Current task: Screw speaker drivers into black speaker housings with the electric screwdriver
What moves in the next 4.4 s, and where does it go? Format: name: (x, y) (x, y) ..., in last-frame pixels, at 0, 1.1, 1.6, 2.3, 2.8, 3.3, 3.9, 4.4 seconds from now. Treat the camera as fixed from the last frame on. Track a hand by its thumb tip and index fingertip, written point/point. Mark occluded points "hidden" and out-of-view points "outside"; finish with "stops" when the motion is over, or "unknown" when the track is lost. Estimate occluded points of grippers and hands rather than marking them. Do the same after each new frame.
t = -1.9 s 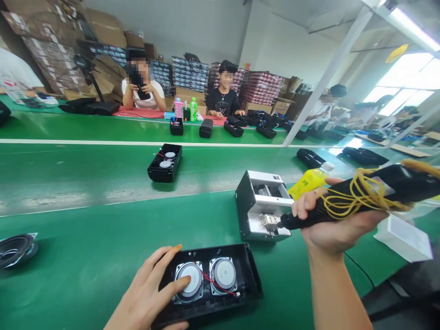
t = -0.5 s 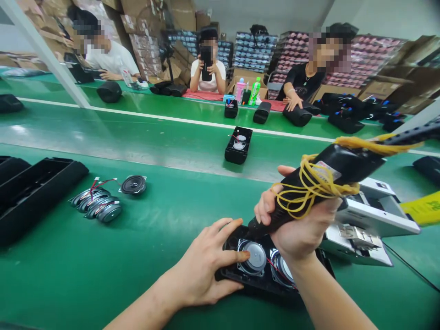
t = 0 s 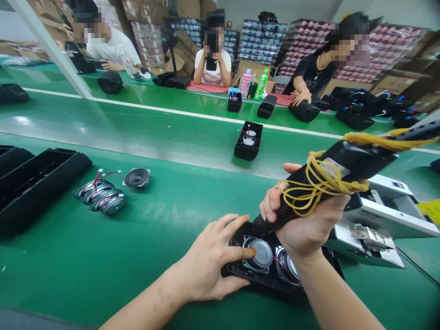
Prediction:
black electric screwdriver with yellow cord: (322, 183) (294, 190) (320, 192) outside outside outside outside outside
left hand: (243, 280)/(256, 254) (243, 277)/(256, 253) (238, 274)/(256, 256) (258, 283)/(288, 257) (256, 282)/(286, 258) (251, 277)/(282, 259) (254, 280)/(294, 262) (268, 286)/(299, 266)
right hand: (366, 190)/(286, 167) (314, 206)/(261, 181) (361, 210)/(282, 171) unknown

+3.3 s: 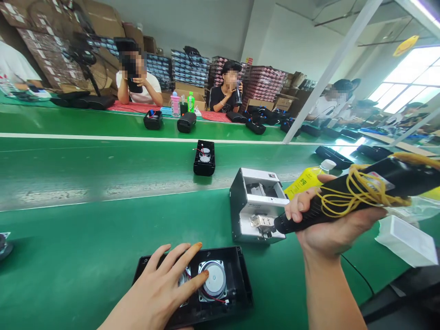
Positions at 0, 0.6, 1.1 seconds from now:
black electric screwdriver with yellow cord: (351, 194) (344, 213) (307, 269)
left hand: (181, 316)/(206, 276) (178, 321)/(213, 276) (189, 321)/(216, 278)
right hand: (415, 212)/(318, 179) (417, 219)/(325, 180) (342, 268)/(309, 225)

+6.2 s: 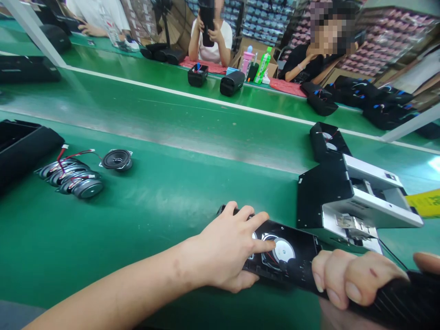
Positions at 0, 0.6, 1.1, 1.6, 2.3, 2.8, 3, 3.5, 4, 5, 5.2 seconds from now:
black electric screwdriver with yellow cord: hidden (367, 314) (378, 307) outside outside outside outside outside outside (366, 308) (365, 310)
left hand: (259, 277)/(274, 246) (265, 281)/(274, 248) (258, 281)/(274, 249) (238, 270)/(278, 247) (238, 265)/(280, 246) (240, 264)/(279, 245) (240, 264)/(279, 245) (227, 267)/(257, 244) (238, 273)/(254, 243) (247, 278)/(254, 243) (248, 279)/(254, 243)

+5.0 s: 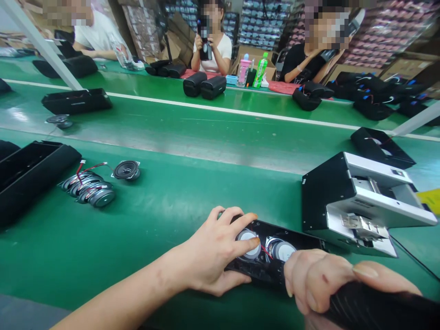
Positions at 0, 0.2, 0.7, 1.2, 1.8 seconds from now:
black electric screwdriver with yellow cord: (357, 304) (355, 307) (368, 297) outside outside
left hand: (251, 281)/(257, 246) (252, 282)/(257, 246) (248, 277)/(259, 247) (219, 261)/(242, 239) (219, 260)/(238, 240)
right hand: (369, 273)/(326, 316) (368, 278)/(321, 321) (380, 262)/(321, 307) unknown

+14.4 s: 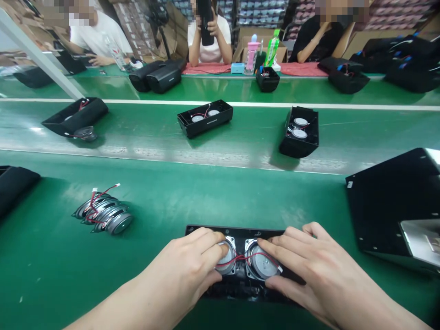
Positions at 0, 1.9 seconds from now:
black speaker housing: (242, 264) (264, 280)
left hand: (220, 266)/(229, 261) (234, 267)/(255, 254)

